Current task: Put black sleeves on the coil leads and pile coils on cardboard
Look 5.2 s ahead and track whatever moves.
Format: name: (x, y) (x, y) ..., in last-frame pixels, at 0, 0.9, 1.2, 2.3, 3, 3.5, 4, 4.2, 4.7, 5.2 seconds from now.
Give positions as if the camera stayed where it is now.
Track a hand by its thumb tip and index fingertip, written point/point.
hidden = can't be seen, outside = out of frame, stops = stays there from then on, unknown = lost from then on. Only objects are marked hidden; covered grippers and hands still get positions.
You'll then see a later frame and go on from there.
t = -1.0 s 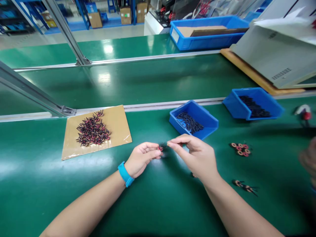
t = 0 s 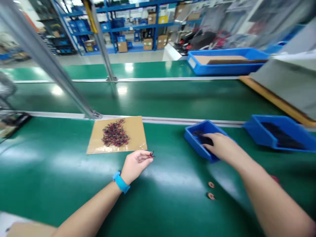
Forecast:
orange wound ring coil: (211, 196) (211, 196) (211, 196) (175, 162) (175, 164) (175, 164) (175, 162) (176, 162) (175, 161) (177, 163)
thin black sleeves: hidden (209, 131) (209, 133) (185, 151) (180, 156) (180, 157) (181, 155) (181, 156) (179, 157) (182, 158)
left hand: (153, 160)/(151, 155) (164, 181)/(159, 178) (212, 204)/(207, 189) (178, 164)/(174, 161) (180, 167)/(174, 161) (180, 168)/(175, 161) (179, 166)/(174, 161) (179, 166)/(174, 161) (177, 164)/(175, 159) (179, 166)/(177, 161)
right hand: (201, 143)/(200, 139) (212, 135)/(204, 132) (213, 134)/(206, 133) (186, 152)/(186, 151) (182, 153)/(183, 153) (181, 154)/(182, 154) (181, 154)/(182, 155) (181, 154)/(182, 157) (179, 156)/(183, 159) (182, 156)/(183, 160)

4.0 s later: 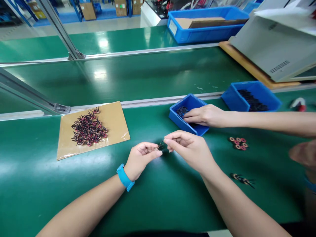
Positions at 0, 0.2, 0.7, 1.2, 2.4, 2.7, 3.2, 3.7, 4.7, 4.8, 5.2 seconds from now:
thin black sleeves: (163, 142) (164, 142) (162, 144) (164, 145) (160, 144) (167, 143) (179, 142) (161, 145) hidden hidden hidden
left hand: (162, 153)/(157, 147) (163, 153)/(158, 147) (160, 151)/(159, 145) (163, 153)/(161, 147) (162, 153)/(157, 146) (162, 152)/(157, 146) (161, 152)/(156, 146) (162, 152)/(156, 147) (161, 152)/(155, 146) (162, 152)/(155, 146) (157, 147)/(162, 149)
right hand: (164, 140)/(165, 141) (164, 141)/(165, 142) (161, 144)/(166, 145) (164, 143)/(166, 145) (165, 144)/(160, 144) (170, 139)/(166, 137) (169, 140)/(164, 137) (164, 143)/(164, 148) (170, 138)/(165, 135) (172, 136)/(167, 133) (163, 145)/(159, 144)

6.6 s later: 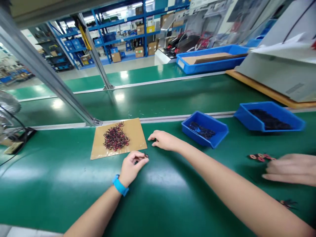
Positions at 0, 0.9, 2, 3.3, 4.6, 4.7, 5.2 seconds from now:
orange wound ring coil: (146, 156) (113, 153) hidden hidden hidden hidden hidden
orange wound ring coil: hidden (211, 172) (197, 168) (175, 154) stops
thin black sleeves: hidden hidden (206, 128) (182, 149) (184, 148) (184, 148) (182, 150)
left hand: (148, 160)/(145, 157) (120, 151)/(112, 158) (201, 172)/(201, 168) (176, 152)/(176, 153) (177, 152)/(179, 154) stops
right hand: (154, 145)/(149, 141) (211, 126)/(207, 129) outside/(315, 163) (190, 150)/(184, 151) (186, 146)/(187, 147) (185, 147)/(185, 148) (186, 147)/(184, 148)

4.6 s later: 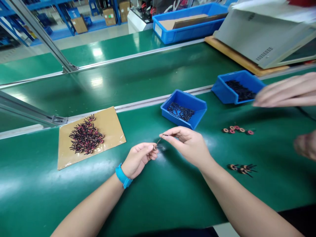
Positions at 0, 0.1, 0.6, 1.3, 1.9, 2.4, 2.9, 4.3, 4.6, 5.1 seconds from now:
thin black sleeves: (160, 138) (160, 139) (159, 141) (155, 140) (155, 142) (160, 140) hidden hidden hidden hidden
left hand: (154, 146)/(156, 146) (154, 145)/(156, 146) (154, 145)/(156, 145) (153, 145)/(156, 144) (155, 148)/(154, 145) (154, 146)/(153, 139) unknown
right hand: (162, 137)/(163, 136) (161, 139)/(162, 138) (162, 138)/(161, 138) (167, 136)/(162, 132) (159, 145)/(159, 147) (164, 141)/(161, 135) (157, 149)/(154, 142) (158, 154)/(155, 146) (158, 154)/(156, 146) (159, 154)/(156, 149)

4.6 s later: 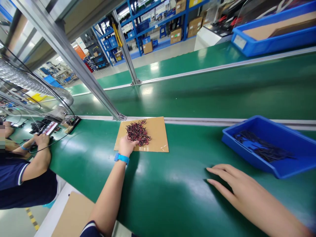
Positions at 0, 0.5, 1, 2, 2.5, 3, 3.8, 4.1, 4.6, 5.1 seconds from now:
small bunch of sleeved coils: outside outside outside (187, 145) (174, 130) (146, 132) (154, 132) stops
orange wound ring coil: hidden hidden hidden hidden hidden hidden outside outside (289, 198) (213, 181)
red wound ring coil: hidden hidden hidden hidden hidden hidden outside outside (297, 204) (228, 194)
left hand: (139, 141)/(134, 137) (152, 149)/(151, 148) (205, 182)/(203, 175) (205, 204)/(203, 200) unknown
right hand: (209, 180)/(206, 171) (210, 181)/(206, 174) outside (185, 147)/(184, 148) (169, 135)/(172, 132) (150, 137)/(147, 133) outside outside (294, 194)/(292, 178) (242, 139)/(245, 135)

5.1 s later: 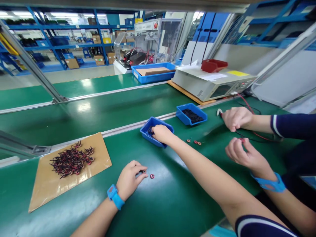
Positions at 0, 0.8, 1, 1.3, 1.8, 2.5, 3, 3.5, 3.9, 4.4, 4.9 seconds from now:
orange wound ring coil: (145, 172) (137, 159) (138, 161) (139, 162) (140, 161) (140, 162) (140, 162) (140, 163) (139, 162) (138, 162) (136, 161)
thin black sleeves: hidden (159, 130) (145, 149) (141, 151) (140, 152) stops
left hand: (148, 174)/(148, 169) (137, 160)/(138, 157) (137, 161)/(138, 157) (137, 162)/(138, 159) (138, 162)/(138, 160) (137, 162)/(139, 159) (137, 162)/(139, 160) (137, 162)/(139, 160) (137, 162)/(139, 159) (136, 161)/(139, 159) (135, 159)/(137, 158)
right hand: (150, 135)/(151, 131) (157, 133)/(157, 133) (146, 146)/(148, 146) (141, 151)/(142, 150) (140, 152)/(141, 150) (141, 152)/(140, 151) (141, 152)/(140, 151) (140, 151)/(140, 151) (141, 151)/(140, 151) (141, 152)/(141, 153) (140, 155)/(140, 154)

